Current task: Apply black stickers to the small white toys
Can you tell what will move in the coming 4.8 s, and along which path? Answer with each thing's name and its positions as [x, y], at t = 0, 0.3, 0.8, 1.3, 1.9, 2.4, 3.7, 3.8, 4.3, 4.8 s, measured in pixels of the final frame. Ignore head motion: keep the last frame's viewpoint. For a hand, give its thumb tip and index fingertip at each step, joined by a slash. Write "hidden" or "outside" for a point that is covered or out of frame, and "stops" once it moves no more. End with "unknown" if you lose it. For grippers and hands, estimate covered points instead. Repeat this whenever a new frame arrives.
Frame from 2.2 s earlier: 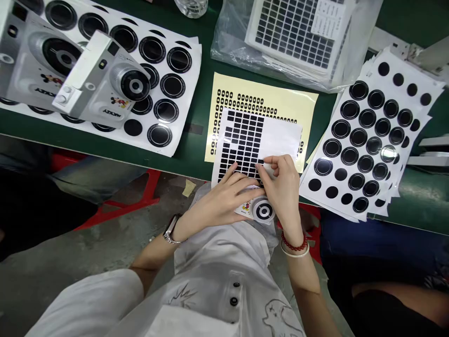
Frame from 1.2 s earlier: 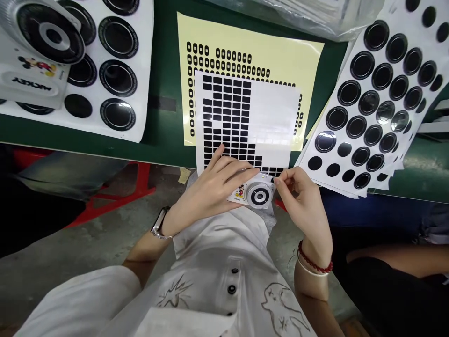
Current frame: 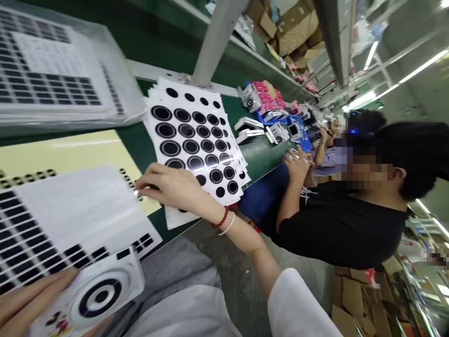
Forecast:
white Mickey toy camera: [117, 291] [117, 281] [118, 265] [121, 263] stops
black ring sticker: [179, 190] [179, 190] [179, 190] [179, 190] [179, 190] [179, 190] [179, 190] [179, 190] [167, 221] [131, 262]
small black oval sticker: hidden [139, 191] [139, 225] [124, 238] [128, 237] [126, 237] [131, 236] [132, 235] [132, 236] [127, 240]
right hand: [137, 188]/[140, 186] [136, 188]/[142, 186] [140, 217]/[146, 223] [124, 233]/[133, 237] [127, 232]/[138, 235] [122, 239]/[127, 235] [174, 196]/[190, 185] [173, 196]/[191, 185] [176, 207]/[188, 216] [143, 240]/[163, 245]

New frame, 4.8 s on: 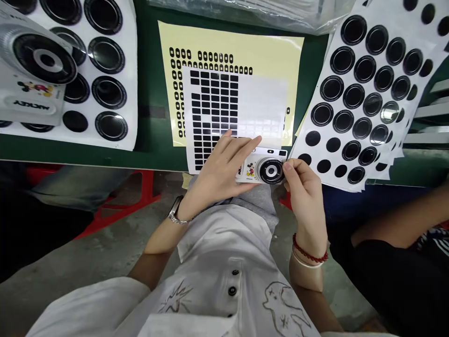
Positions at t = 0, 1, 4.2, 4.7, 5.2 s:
white Mickey toy camera: [261, 168] [260, 167] outside outside outside
white Mickey toy camera: [429, 139] [429, 139] hidden hidden [275, 162]
left hand: [262, 178]/[267, 136] [261, 178]/[266, 137] outside unknown

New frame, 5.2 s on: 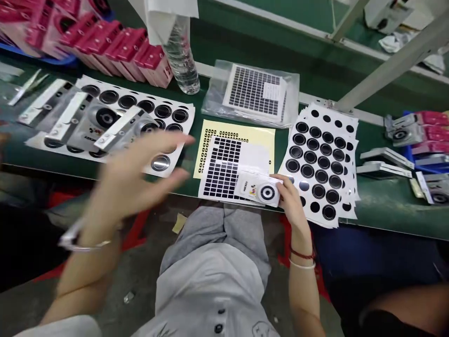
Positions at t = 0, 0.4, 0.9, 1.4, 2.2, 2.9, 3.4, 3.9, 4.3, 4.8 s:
white Mickey toy camera: [258, 190] [251, 195] [249, 196] [250, 197] [251, 197] [250, 195] [250, 194] [251, 193] [250, 192] [247, 200]
small black rectangular sticker: hidden hidden [237, 144] [238, 144] [252, 164] [267, 186] [267, 185] [267, 184] [266, 186] [264, 190]
right hand: [281, 182]/[271, 178] [253, 157]/[249, 156] [237, 146]/[238, 148] [237, 145]/[239, 145] unknown

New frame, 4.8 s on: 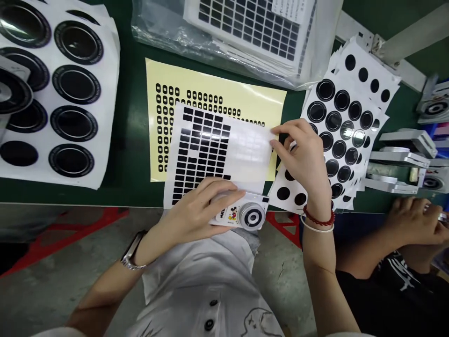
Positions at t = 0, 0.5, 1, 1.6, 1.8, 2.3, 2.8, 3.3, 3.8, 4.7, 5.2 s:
white Mickey toy camera: [240, 213] [227, 206] [233, 204] [231, 204] [232, 204] [234, 204] [234, 205] [237, 202] stops
white sheet of rectangular black stickers: [220, 159] [209, 152] stops
black ring sticker: [317, 161] [317, 161] [317, 161] [317, 161] [317, 161] [317, 161] [317, 161] [317, 161] [316, 186] [300, 184] [250, 205]
small black rectangular sticker: [265, 199] [253, 191] hidden hidden hidden hidden hidden [261, 192] stops
small black oval sticker: hidden [268, 153] [252, 185] [245, 186] [245, 186] [246, 186] stops
left hand: [237, 221]/[242, 194] [226, 214]/[229, 186] [231, 212]/[232, 184] [236, 212]/[231, 182] [235, 212]/[230, 181] [236, 214]/[232, 181] [235, 215]/[233, 181] [236, 214]/[238, 177] stops
right hand: [275, 143]/[269, 137] [272, 154]/[268, 154] [257, 178]/[257, 185] [248, 184]/[250, 192] [249, 184]/[250, 192] [250, 182]/[253, 185] [246, 184]/[249, 189] [304, 163]/[324, 161] [324, 180]/[315, 189] [308, 184]/[303, 194] [262, 201]/[263, 213]

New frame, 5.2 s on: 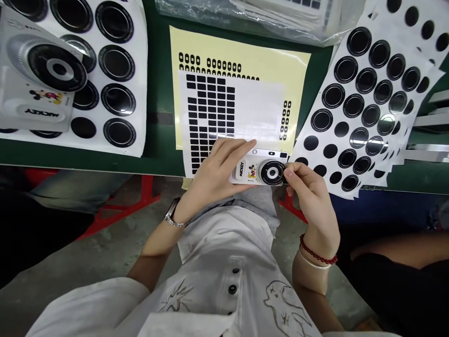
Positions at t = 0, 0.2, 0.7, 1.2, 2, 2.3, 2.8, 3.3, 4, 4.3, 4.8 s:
white Mickey toy camera: [260, 168] [260, 168] [260, 168] [260, 167] [261, 166] [261, 166] [259, 165] [259, 164] [268, 153] [215, 96] [87, 121]
black ring sticker: [272, 172] [273, 172] [272, 172] [271, 172] [272, 171] [273, 172] [270, 171] [271, 171] [284, 153] [242, 98] [126, 108]
small black rectangular sticker: [283, 154] [284, 155] [284, 154] [284, 154] [284, 153] [284, 151] [283, 151] [282, 150] [315, 118] [275, 32] hidden
small black oval sticker: [272, 153] [271, 153] [271, 153] [271, 153] [272, 152] [272, 151] [271, 151] [271, 150] [287, 118] [234, 29] hidden
left hand: [258, 180]/[262, 141] [258, 180]/[261, 141] [258, 178]/[260, 142] [258, 178]/[262, 141] [258, 178]/[260, 140] [260, 179]/[261, 140] [259, 179]/[260, 139] [259, 178]/[260, 137] [266, 168]/[261, 100] unknown
right hand: [285, 167]/[285, 181] [284, 167]/[284, 180] [283, 166]/[285, 180] [283, 167]/[285, 179] [282, 166]/[285, 167] [269, 177]/[273, 161] [274, 158]/[273, 163] [262, 178]/[272, 163] [286, 166]/[275, 158] [276, 174]/[267, 162] [272, 177]/[266, 166]

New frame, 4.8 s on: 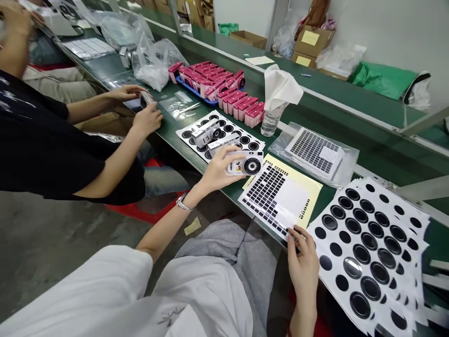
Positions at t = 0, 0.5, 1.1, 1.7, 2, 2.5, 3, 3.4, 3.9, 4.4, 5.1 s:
white Mickey toy camera: [245, 164] [228, 153] [236, 159] [235, 153] stops
white Mickey toy camera: hidden hidden hidden outside outside [288, 260] [255, 206] [262, 212] [266, 235] [265, 238] [265, 240]
black ring sticker: [252, 166] [236, 159] [240, 158] [244, 156] stops
left hand: [247, 175]/[247, 156] [230, 167]/[229, 155] [229, 167]/[239, 162] unknown
right hand: [289, 235]/[285, 231] [289, 236]/[286, 232] [292, 240]/[287, 236] [434, 301]/outside outside [332, 257]/[328, 251] [290, 232]/[290, 232] [287, 230]/[289, 233] [297, 230]/[295, 239] [293, 226]/[290, 233] [290, 224]/[293, 229]

